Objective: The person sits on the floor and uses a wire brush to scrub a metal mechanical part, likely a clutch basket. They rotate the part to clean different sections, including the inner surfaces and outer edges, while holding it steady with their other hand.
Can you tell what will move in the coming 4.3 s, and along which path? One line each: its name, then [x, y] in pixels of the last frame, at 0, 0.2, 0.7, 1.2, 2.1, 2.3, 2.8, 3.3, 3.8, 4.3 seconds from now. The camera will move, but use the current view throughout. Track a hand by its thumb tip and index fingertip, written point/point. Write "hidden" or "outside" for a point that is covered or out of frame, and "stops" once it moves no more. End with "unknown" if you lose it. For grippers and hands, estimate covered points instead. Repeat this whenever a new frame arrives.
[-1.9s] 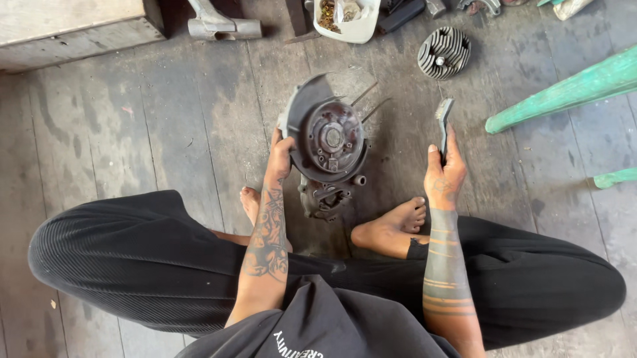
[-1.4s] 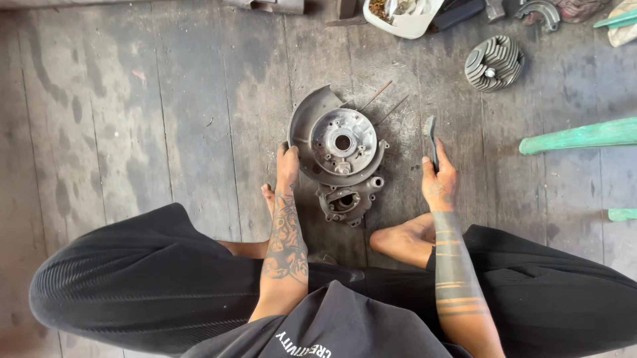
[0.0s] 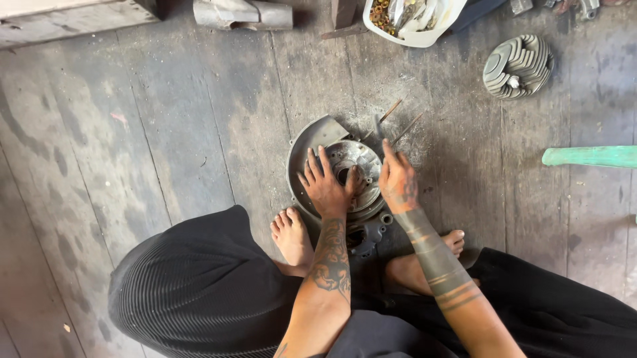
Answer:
small wire brush: [381, 133] [385, 124] [394, 130] [400, 126] [400, 129] [396, 126] [401, 118] [403, 124] [442, 151] [469, 170]
left hand: [356, 167]/[320, 147] [356, 166]/[321, 147] [356, 167]/[321, 147] [357, 168]/[321, 148] [358, 168]/[320, 149] [357, 168]/[320, 148] [357, 165]/[321, 147] [357, 166]/[319, 148] [357, 169]/[320, 150] [322, 166]/[318, 155]
right hand: [389, 161]/[385, 137] [394, 152]/[387, 129] [399, 155]/[392, 130] [410, 153]/[405, 134] [399, 161]/[404, 135] [395, 158]/[400, 134] [393, 154]/[399, 129] [403, 158]/[407, 130] [436, 178]/[445, 156] [456, 196]/[470, 177]

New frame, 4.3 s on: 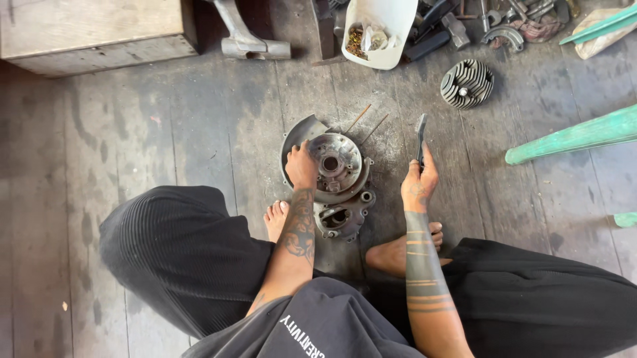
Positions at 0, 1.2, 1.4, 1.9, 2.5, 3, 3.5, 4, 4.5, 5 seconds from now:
grey metal engine crankcase half: [330, 173] [346, 185] [343, 184] [340, 183] stops
small wire brush: [420, 137] [349, 145] [341, 144] [339, 139] [346, 132] [342, 123] [344, 129] [342, 120] [346, 109] [344, 121]
left hand: [309, 153]/[306, 144] [335, 155]/[319, 138] stops
right hand: [414, 161]/[422, 143] [353, 167]/[355, 150] [346, 163]/[345, 146] [345, 161]/[344, 143] [351, 151]/[350, 132] [345, 148]/[344, 128] [347, 152]/[348, 134] [345, 144]/[344, 125] [348, 132]/[347, 117] [343, 143]/[344, 126]

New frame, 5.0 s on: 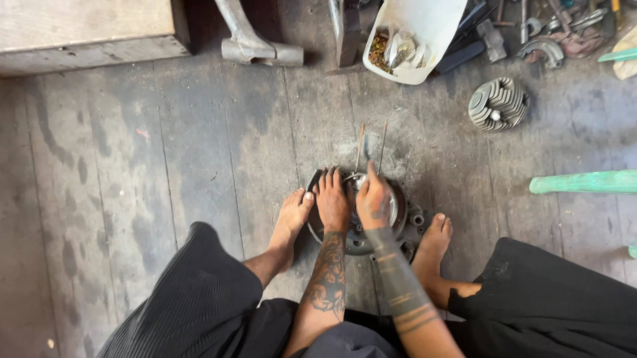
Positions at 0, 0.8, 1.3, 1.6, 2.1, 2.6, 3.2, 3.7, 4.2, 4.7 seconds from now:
small wire brush: [367, 154] [365, 153] [367, 149] [372, 142] [368, 143] [372, 153] [370, 144] [369, 148] [366, 147] [371, 143]
right hand: [366, 180]/[367, 160] [369, 177]/[369, 159] [369, 174]/[369, 154] [372, 169]/[372, 148] [370, 169]/[370, 149] [371, 177]/[372, 159] [369, 170]/[369, 151] [371, 169]/[372, 152] [370, 169]/[367, 149] [375, 167]/[375, 150]

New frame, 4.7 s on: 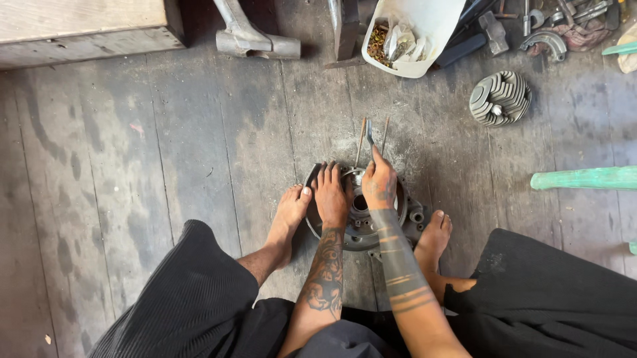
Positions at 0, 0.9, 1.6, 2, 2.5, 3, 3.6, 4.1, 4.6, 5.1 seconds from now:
small wire brush: [370, 139] [368, 140] [427, 121] [374, 127] [376, 119] [383, 102] [381, 100] [382, 101] [371, 118] [376, 99]
right hand: [374, 164]/[374, 146] [374, 162]/[372, 144] [443, 114]/[453, 103] [387, 123]/[387, 115] [383, 108]/[386, 103] [395, 102]/[397, 96] [393, 96]/[402, 94] [388, 99]/[400, 102] [378, 99]/[388, 106] [391, 90]/[409, 84]

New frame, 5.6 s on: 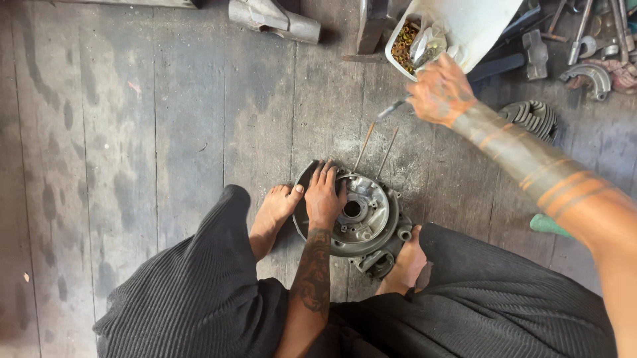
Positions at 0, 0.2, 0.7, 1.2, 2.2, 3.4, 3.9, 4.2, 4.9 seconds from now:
small wire brush: [395, 106] [381, 122] [376, 125] [399, 100] [381, 120] [383, 122] [377, 136] [376, 133] [392, 109]
right hand: [396, 104]/[410, 108] [389, 118]/[404, 118] [384, 111]/[405, 116] [404, 97]/[422, 107] [393, 116]/[406, 109] [391, 120]/[392, 111] [395, 112]/[397, 112] [384, 127]/[394, 128] [398, 114]/[403, 110]

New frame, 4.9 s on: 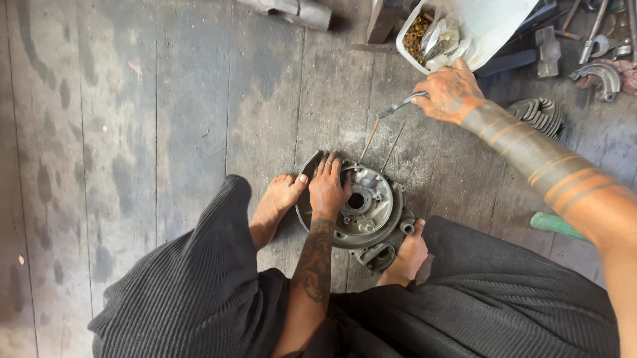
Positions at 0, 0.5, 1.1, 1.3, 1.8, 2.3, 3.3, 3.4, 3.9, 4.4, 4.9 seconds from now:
small wire brush: [401, 104] [396, 113] [401, 106] [380, 140] [383, 126] [396, 108] [392, 122] [400, 107] [396, 109] [383, 126] [377, 140]
right hand: [407, 110]/[412, 106] [405, 115]/[410, 110] [407, 112]/[410, 107] [394, 131]/[393, 126] [395, 123]/[397, 119] [411, 110]/[412, 105] [408, 120]/[409, 116] [411, 109]/[413, 109] [403, 116]/[407, 115] [392, 120]/[396, 115] [387, 125]/[404, 139]

